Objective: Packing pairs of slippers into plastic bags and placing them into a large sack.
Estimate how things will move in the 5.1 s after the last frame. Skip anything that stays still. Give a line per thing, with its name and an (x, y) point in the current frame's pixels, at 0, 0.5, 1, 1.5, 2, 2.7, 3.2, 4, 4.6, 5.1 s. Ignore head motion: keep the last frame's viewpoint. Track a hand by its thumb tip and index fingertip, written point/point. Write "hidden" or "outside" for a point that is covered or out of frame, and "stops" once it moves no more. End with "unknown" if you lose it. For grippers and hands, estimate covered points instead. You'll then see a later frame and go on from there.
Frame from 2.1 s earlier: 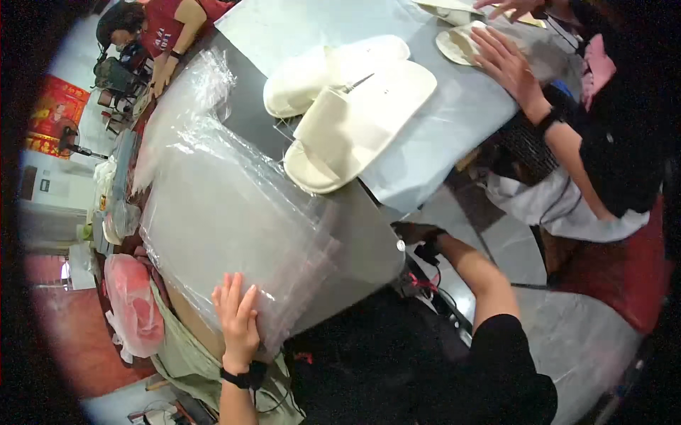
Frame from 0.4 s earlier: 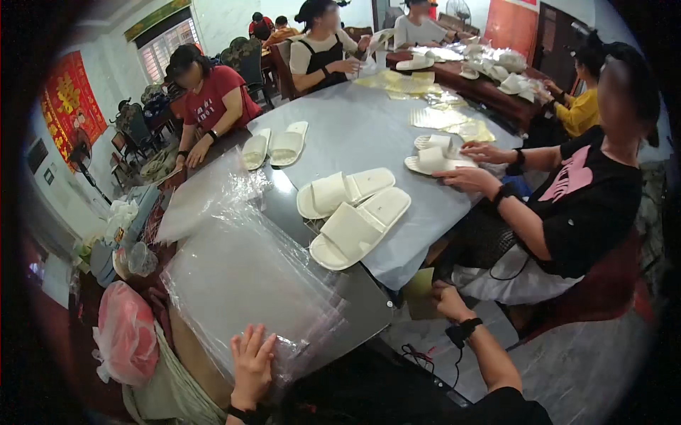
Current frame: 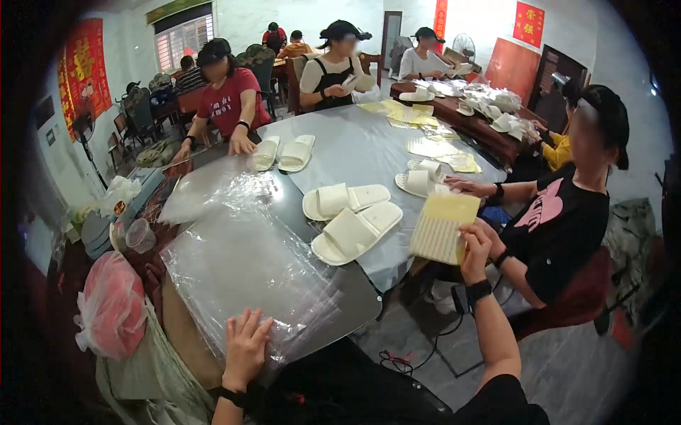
yellow sticker sheet: (444, 227) (425, 203) (416, 199) (456, 163) stops
pair of cream slippers: (352, 218) (352, 218) (352, 218) (352, 218) (353, 223) (381, 232) (380, 239) stops
left hand: (265, 338)/(269, 321) (284, 343)/(274, 317) (283, 341)/(274, 320) (277, 338)/(272, 318) (274, 341)/(283, 325) (266, 341)/(264, 327) (222, 335)/(221, 329) (323, 418)/(332, 405) (261, 351)/(260, 334) (265, 345)/(265, 322)
right hand: (466, 235)/(460, 231) (426, 224)/(435, 207) (404, 228)/(404, 207) (371, 218)/(353, 217) (362, 222)/(354, 222) (388, 232)/(384, 223) (347, 278)/(342, 246) (280, 311)/(252, 306) (305, 292)/(278, 276) (384, 260)/(384, 247)

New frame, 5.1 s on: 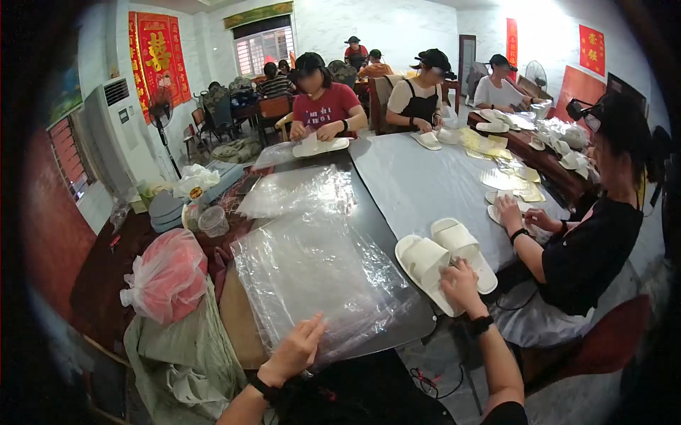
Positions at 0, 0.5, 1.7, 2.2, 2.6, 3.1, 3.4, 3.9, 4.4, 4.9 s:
pair of cream slippers: (446, 262) (443, 254) (368, 315) (351, 272) (340, 272) (347, 281) stops
clear plastic bag: (319, 282) (320, 283) (310, 288) (316, 287) (314, 284) (328, 285) (334, 286) (326, 289) (333, 282) (326, 279)
left hand: (316, 341)/(322, 320) (308, 340)/(323, 313) (345, 348)/(368, 320) (349, 347)/(377, 322) (349, 358)/(359, 329) (343, 355)/(349, 329) (325, 358)/(345, 345) (317, 362)/(331, 354) (318, 341)/(320, 338) (327, 343)/(337, 313)
right hand: (445, 284)/(446, 271) (456, 263)/(451, 259) (383, 324)/(382, 320) (347, 275)/(345, 265) (342, 297)/(336, 279) (387, 331)/(377, 312) (449, 307)/(434, 292) (423, 324)/(413, 316) (414, 295)/(420, 297) (407, 285)/(401, 278)

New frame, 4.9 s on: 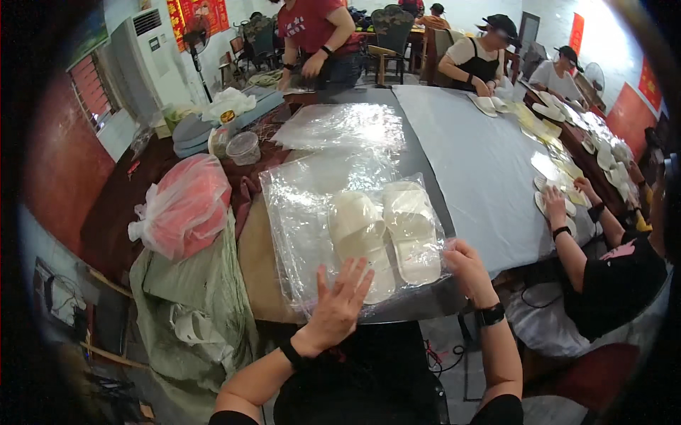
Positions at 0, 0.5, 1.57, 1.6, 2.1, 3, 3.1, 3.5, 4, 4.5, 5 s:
pair of cream slippers: (385, 238) (363, 236) (133, 339) (139, 338) (196, 333) stops
clear plastic bag: (364, 231) (352, 238) (129, 343) (134, 342) (192, 335) (195, 332) (198, 336) stops
clear plastic bag: hidden (324, 237) (324, 237) (324, 237) (324, 237) (324, 237) (324, 237) (324, 237) (324, 237) (368, 211) (363, 213)
left hand: (348, 300)/(367, 270) (357, 284)/(359, 246) (152, 355)/(142, 349) (156, 354)/(146, 348) (239, 328)/(229, 311) (251, 345)/(240, 335) (237, 345)/(231, 338) (206, 312)/(204, 311) (318, 287)/(306, 250) (323, 281)/(328, 257) (341, 300)/(342, 272)
right hand: (443, 252)/(438, 242) (408, 289)/(408, 269) (414, 270)/(405, 252) (414, 270)/(405, 252) (423, 269)/(411, 252) (416, 276)/(408, 259) (405, 278)/(400, 254) (394, 273)/(399, 248) (402, 257)/(415, 234) (414, 258)/(430, 236) (415, 263)/(425, 245)

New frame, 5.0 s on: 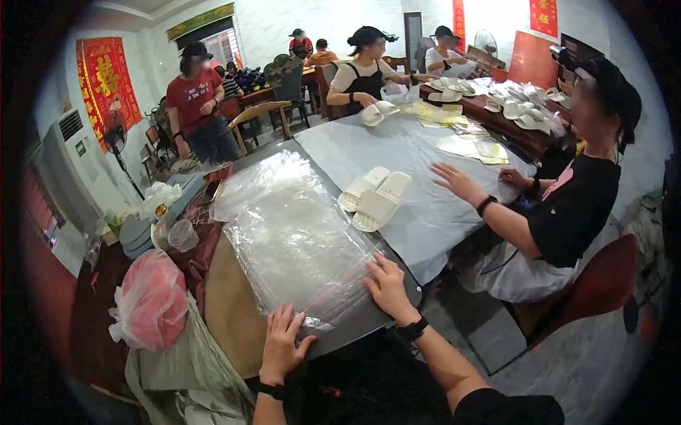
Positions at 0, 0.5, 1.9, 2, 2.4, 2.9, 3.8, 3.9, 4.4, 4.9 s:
pair of cream slippers with textured soles: (376, 198) (376, 198) (367, 206) (369, 208) (390, 219) (403, 227) (412, 225) (415, 232) (360, 334) (335, 307)
left hand: (313, 339)/(303, 314) (306, 333)/(302, 319) (296, 332)/(298, 321) (296, 330)/(298, 320) (300, 329)/(302, 316) (303, 334)/(313, 323) (301, 331)/(304, 309) (303, 330)/(305, 307) stops
right hand: (366, 282)/(368, 264) (375, 273)/(374, 254) (382, 204)/(362, 202) (384, 205)/(366, 203) (394, 213)/(392, 211) (411, 220)/(407, 217) (428, 229)/(421, 219) (435, 238)/(426, 224) (389, 332)/(370, 324) (357, 304)/(351, 299)

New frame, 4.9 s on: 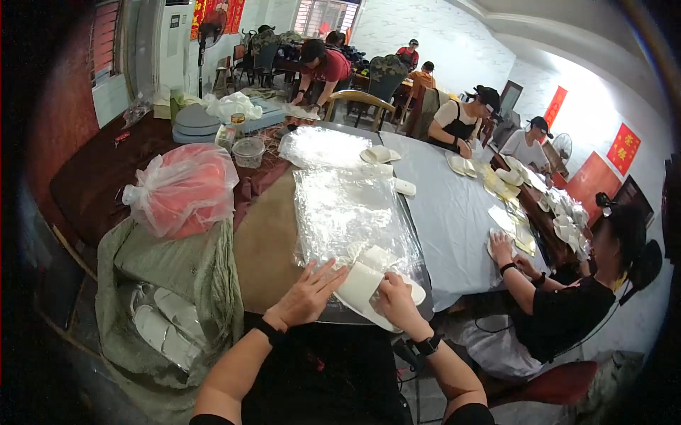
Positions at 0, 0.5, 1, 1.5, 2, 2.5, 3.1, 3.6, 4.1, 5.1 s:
pair of cream slippers with textured soles: (372, 287) (361, 264) (363, 242) (373, 242) (380, 249) (380, 249) (380, 249) (380, 249) (380, 249) (377, 255)
clear plastic bag: (353, 228) (357, 239) (358, 244) (363, 240) (366, 240) (365, 247) (362, 251) (361, 260) (359, 248) (362, 239)
left hand: (327, 293)/(346, 272) (328, 303)/(354, 286) (330, 311)/(356, 294) (335, 322)/(350, 291) (333, 320)/(346, 292) (329, 320)/(341, 294) (327, 318)/(337, 295) (297, 298)/(323, 294) (308, 297)/(318, 291) (311, 294)/(320, 291)
right hand: (379, 296)/(376, 289) (361, 280)/(364, 260) (358, 253)/(365, 233) (346, 276)/(354, 252) (345, 288)/(351, 259) (354, 312)/(360, 285) (413, 311)/(409, 295) (412, 307)/(405, 296) (411, 292)/(410, 291) (408, 295)/(413, 287)

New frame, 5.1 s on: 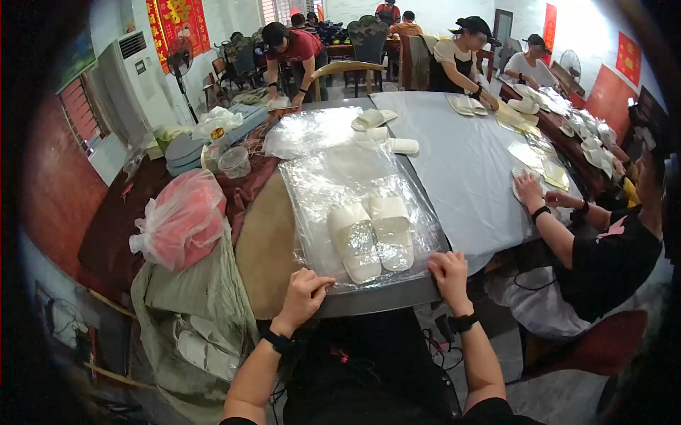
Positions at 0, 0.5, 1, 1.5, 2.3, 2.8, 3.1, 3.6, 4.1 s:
pair of cream slippers with textured soles: (371, 236) (372, 237) (370, 234) (360, 251) (397, 239) (236, 373) (218, 366) (203, 368) (186, 322)
clear plastic bag: (364, 218) (364, 219) (364, 217) (355, 227) (398, 235) (286, 361) (257, 372) (223, 370) (193, 323)
left hand: (324, 287)/(332, 283) (322, 290)/(332, 284) (333, 290)/(334, 279) (328, 294)/(332, 286) (214, 358)/(212, 353) (270, 394)/(285, 388) (250, 391)/(276, 375) (192, 381)/(210, 360) (184, 328)/(172, 325)
right hand: (430, 265)/(434, 256) (398, 287)/(393, 264) (401, 279)/(386, 257) (393, 284)/(377, 257) (450, 221)/(443, 217) (283, 332)/(272, 322) (288, 387)/(250, 381) (295, 409)/(252, 402) (326, 395)/(299, 379)

